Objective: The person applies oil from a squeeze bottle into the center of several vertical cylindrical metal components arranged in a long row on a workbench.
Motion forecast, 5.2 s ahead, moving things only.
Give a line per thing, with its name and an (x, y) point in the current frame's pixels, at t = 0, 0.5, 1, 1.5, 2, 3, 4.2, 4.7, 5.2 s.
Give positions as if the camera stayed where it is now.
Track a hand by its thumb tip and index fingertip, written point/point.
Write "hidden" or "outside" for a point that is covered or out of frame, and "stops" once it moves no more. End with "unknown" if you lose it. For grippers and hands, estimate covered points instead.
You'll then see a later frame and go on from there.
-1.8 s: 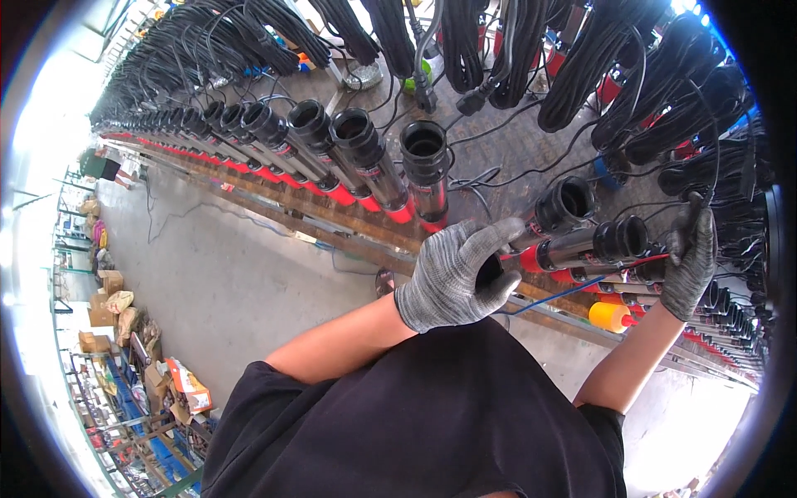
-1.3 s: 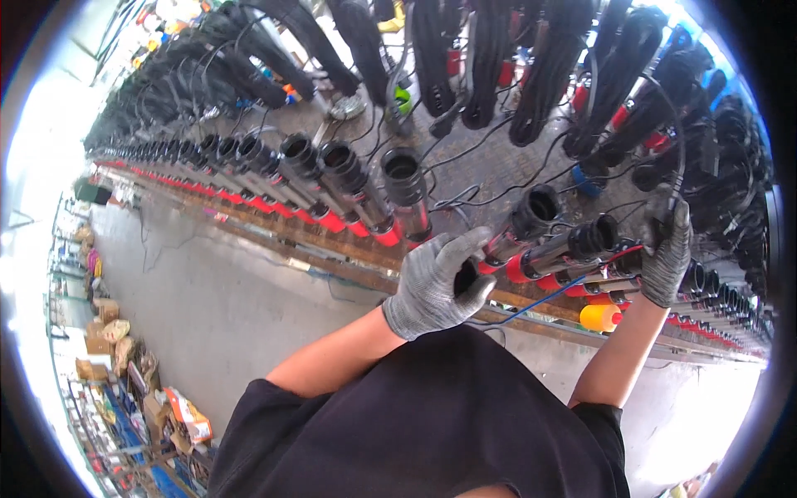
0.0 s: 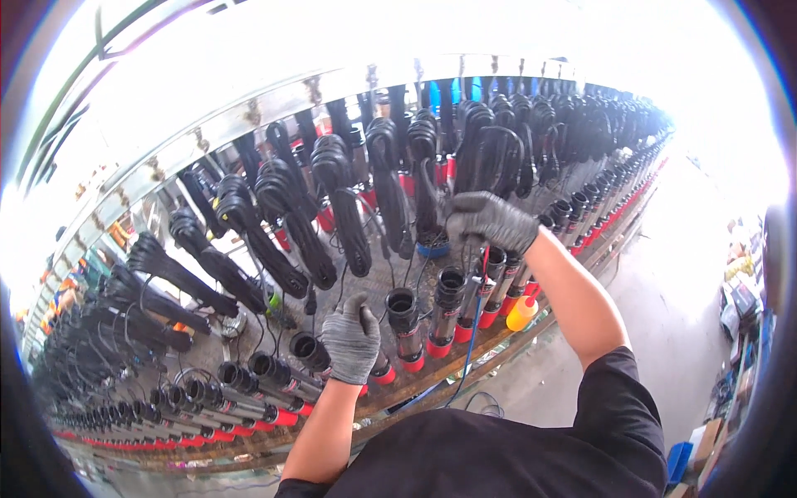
steel pump with black top and red base: (364, 345) (409, 327) (410, 330) (411, 329) (415, 328) (428, 348) (411, 342) (413, 346) (414, 348)
black test socket with red and blue wires: (479, 232) (473, 246) (475, 246) (474, 246) (477, 242) (474, 236) (478, 238) (481, 243) (490, 242)
power cord plug: (448, 214) (452, 222) (454, 221) (451, 220) (459, 218) (454, 222) (467, 218) (467, 216) (475, 211)
left hand: (364, 311)/(363, 298) (406, 310)/(402, 290) (414, 292)/(412, 278) (411, 291)/(412, 276) (411, 292)/(414, 277) (420, 359)/(421, 354) (429, 353)/(429, 344) (442, 352)/(427, 322) (445, 352)/(420, 315)
right hand: (449, 224)/(450, 223) (457, 234)/(445, 225) (459, 234)/(456, 232) (457, 235)/(450, 231) (459, 234)/(455, 229) (461, 223)/(451, 224) (474, 223)/(458, 224) (474, 220)/(461, 221) (482, 211)/(467, 216)

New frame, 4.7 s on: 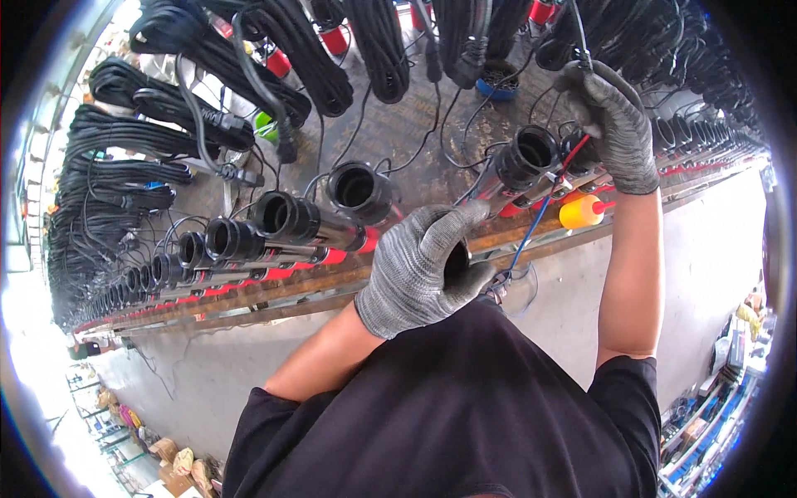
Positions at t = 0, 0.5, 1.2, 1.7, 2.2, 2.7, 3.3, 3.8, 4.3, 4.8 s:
steel pump with black top and red base: (446, 243) (449, 247) (451, 251) (462, 209) (457, 203) (463, 205) (459, 214) (454, 216) (431, 183) (431, 183)
steel pump with black top and red base: (513, 168) (513, 168) (513, 168) (513, 168) (513, 168) (513, 168) (513, 168) (513, 168) (515, 202) (502, 200)
black test socket with red and blue wires: (590, 117) (603, 122) (607, 120) (607, 149) (673, 97) (657, 99) (656, 66) (645, 83) (670, 112) (632, 106)
power cord plug: (585, 67) (600, 68) (602, 65) (555, 70) stops
power cord plug: hidden hidden hidden hidden hidden hidden (641, 29) (634, 48) (657, 67) (616, 65)
left hand: (485, 262)/(479, 213) (490, 265)/(472, 201) (488, 264)/(474, 212) (460, 186)/(457, 149) (429, 135)/(436, 110) (439, 137)/(430, 114) (450, 138)/(438, 116) (448, 144)/(435, 120) (529, 140)/(521, 117) (525, 133)/(523, 123)
right hand: (592, 79)/(567, 71) (608, 73)/(578, 68) (612, 73)/(582, 62) (613, 149)/(572, 126) (660, 62)/(647, 53) (653, 68)/(640, 58) (638, 47)/(624, 26) (626, 71)/(636, 24) (660, 87)/(646, 71) (633, 71)/(605, 61)

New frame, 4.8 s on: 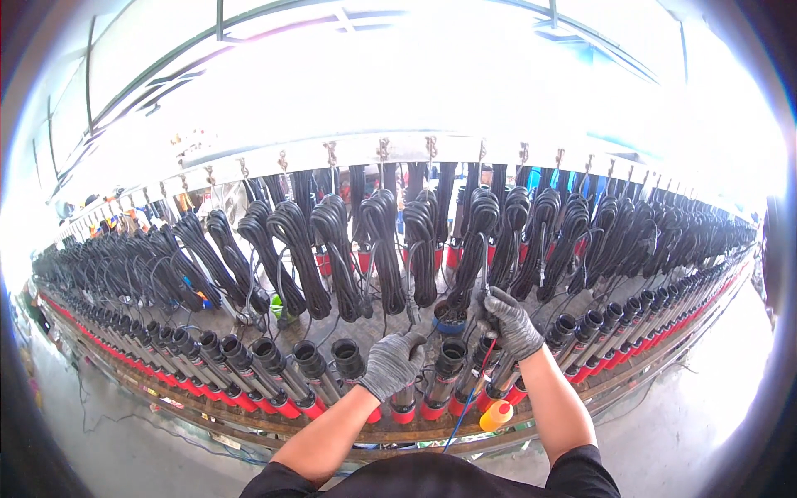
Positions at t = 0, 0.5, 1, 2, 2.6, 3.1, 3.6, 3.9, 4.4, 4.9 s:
steel pump with black top and red base: (403, 391) (402, 392) (399, 384) (393, 403) (384, 402) (384, 400) (387, 410) (386, 409) (392, 411) (398, 408)
power cord plug: (482, 296) (483, 295) (494, 301) (498, 298) (508, 296) (504, 295) stops
left hand: (419, 348)/(421, 342) (419, 347)/(418, 343) (424, 348)/(422, 342) (399, 414)/(400, 404) (378, 407)/(380, 400) (388, 412)/(387, 400) (401, 410)/(394, 391) (413, 411)/(395, 378) (421, 415)/(401, 380) (424, 411)/(405, 377)
right hand: (491, 297)/(478, 295) (483, 305)/(476, 295) (492, 306)/(484, 304) (500, 304)/(483, 305) (507, 302)/(493, 298) (505, 299)/(490, 299) (509, 298)/(498, 297) stops

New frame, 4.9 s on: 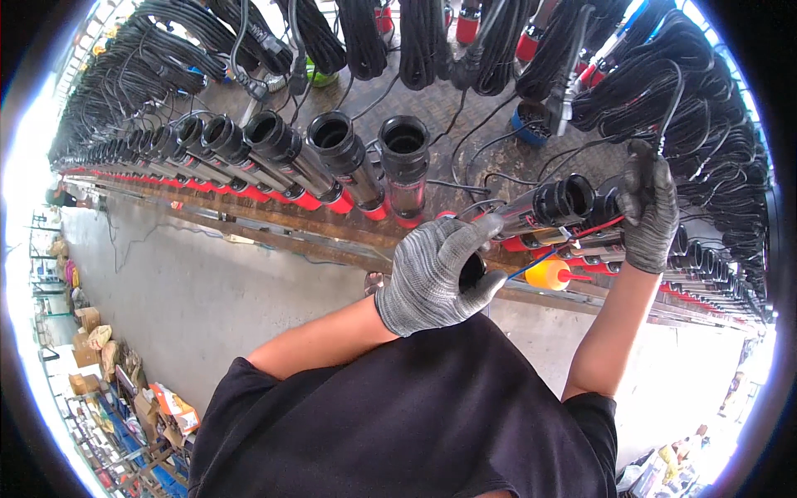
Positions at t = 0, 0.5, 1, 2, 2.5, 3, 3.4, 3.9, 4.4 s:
steel pump with black top and red base: (463, 255) (477, 231) (484, 216) (533, 229) (532, 224) (530, 220) hidden hidden hidden
steel pump with black top and red base: (543, 209) (543, 209) (543, 209) (538, 230) (541, 230) (543, 230) (537, 254) (512, 247) (515, 245)
black test socket with red and blue wires: (635, 199) (642, 208) (669, 199) (652, 200) (656, 208) (659, 206) (655, 198) (661, 196) (667, 200)
power cord plug: (655, 152) (653, 139) (699, 144) stops
power cord plug: hidden hidden hidden (666, 162) (672, 169) (677, 180) (670, 171) (674, 169) (686, 175)
left hand: (499, 273)/(496, 217) (494, 234)/(492, 190) (512, 146)/(518, 130) (574, 194)/(583, 176) (577, 189)/(580, 178) (582, 191)/(586, 182) (556, 273)/(576, 259) (514, 269)/(522, 264) (526, 271)/(533, 266)
right hand: (663, 163)/(634, 143) (671, 183)/(626, 163) (674, 169)/(670, 154) (665, 170)/(655, 152) (677, 178)/(662, 153) (667, 180)/(663, 169) (667, 181)/(662, 156) (676, 179)/(664, 162) (682, 186)/(666, 163)

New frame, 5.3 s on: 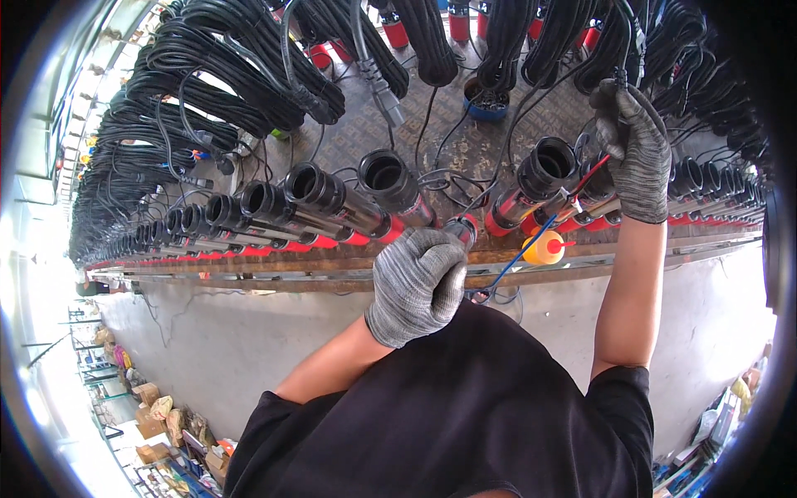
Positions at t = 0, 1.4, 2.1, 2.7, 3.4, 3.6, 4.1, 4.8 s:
steel pump with black top and red base: (451, 243) (468, 264) (473, 200) (463, 208) (456, 185) stops
steel pump with black top and red base: (533, 184) (533, 184) (533, 184) (533, 184) (522, 207) (531, 234) (518, 248) (508, 250)
black test socket with red and blue wires: (619, 134) (622, 132) (595, 146) (688, 126) (651, 138) (656, 144) (659, 143) (657, 131)
power cord plug: hidden hidden hidden hidden (647, 94) (659, 104) (664, 105) (659, 92)
left hand: (456, 259)/(459, 254) (506, 281)/(492, 224) (484, 162)/(475, 122) (479, 144)/(480, 126) (565, 171)/(568, 147) (560, 242)/(562, 228) (550, 276)/(552, 269) (529, 286)/(534, 274)
right hand: (622, 94)/(603, 85) (629, 86)/(606, 78) (594, 107)/(563, 113) (693, 82)/(671, 68) (654, 112)/(633, 89) (660, 123)/(640, 98) (655, 119)/(642, 101) (657, 101)/(638, 93)

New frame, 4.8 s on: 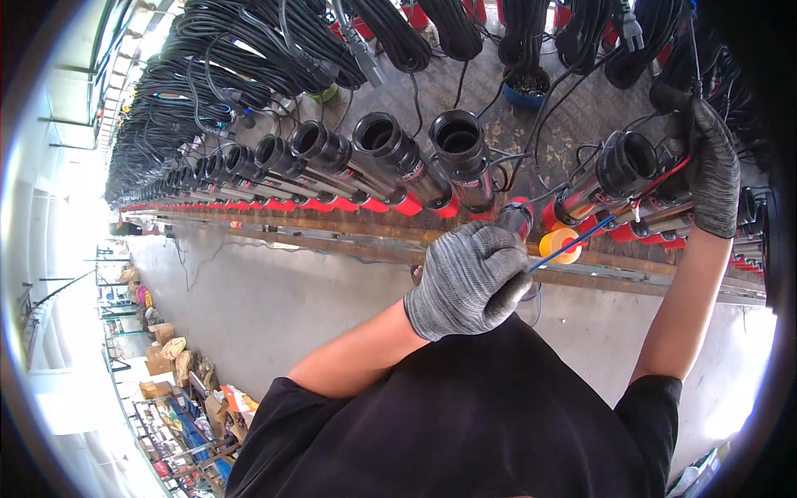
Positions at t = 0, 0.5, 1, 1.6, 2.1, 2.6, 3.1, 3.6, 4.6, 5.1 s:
steel pump with black top and red base: (508, 234) (504, 232) (506, 231) (515, 257) (517, 267) (523, 267) (522, 264) (518, 261) (532, 184) (533, 183)
yellow squeeze bottle with red nozzle: (560, 245) (560, 245) (560, 245) (560, 245) (560, 245) (560, 245) (560, 245) (560, 245) (559, 247) (576, 249)
left hand: (519, 275)/(524, 262) (520, 263)/(523, 250) (517, 261)/(522, 250) (549, 282)/(543, 237) (554, 290)/(547, 230) (562, 286)/(556, 225) (560, 280)/(546, 217) (558, 277)/(545, 215) (570, 119)/(575, 103) (584, 127)/(581, 113)
right hand: (694, 103)/(675, 92) (702, 108)/(682, 93) (700, 108)/(675, 90) (700, 100)/(679, 85) (703, 96)/(684, 83) (701, 96)/(682, 83) (705, 93)/(677, 82) (703, 94)/(675, 80) (571, 244)/(577, 225) (617, 246)/(614, 247)

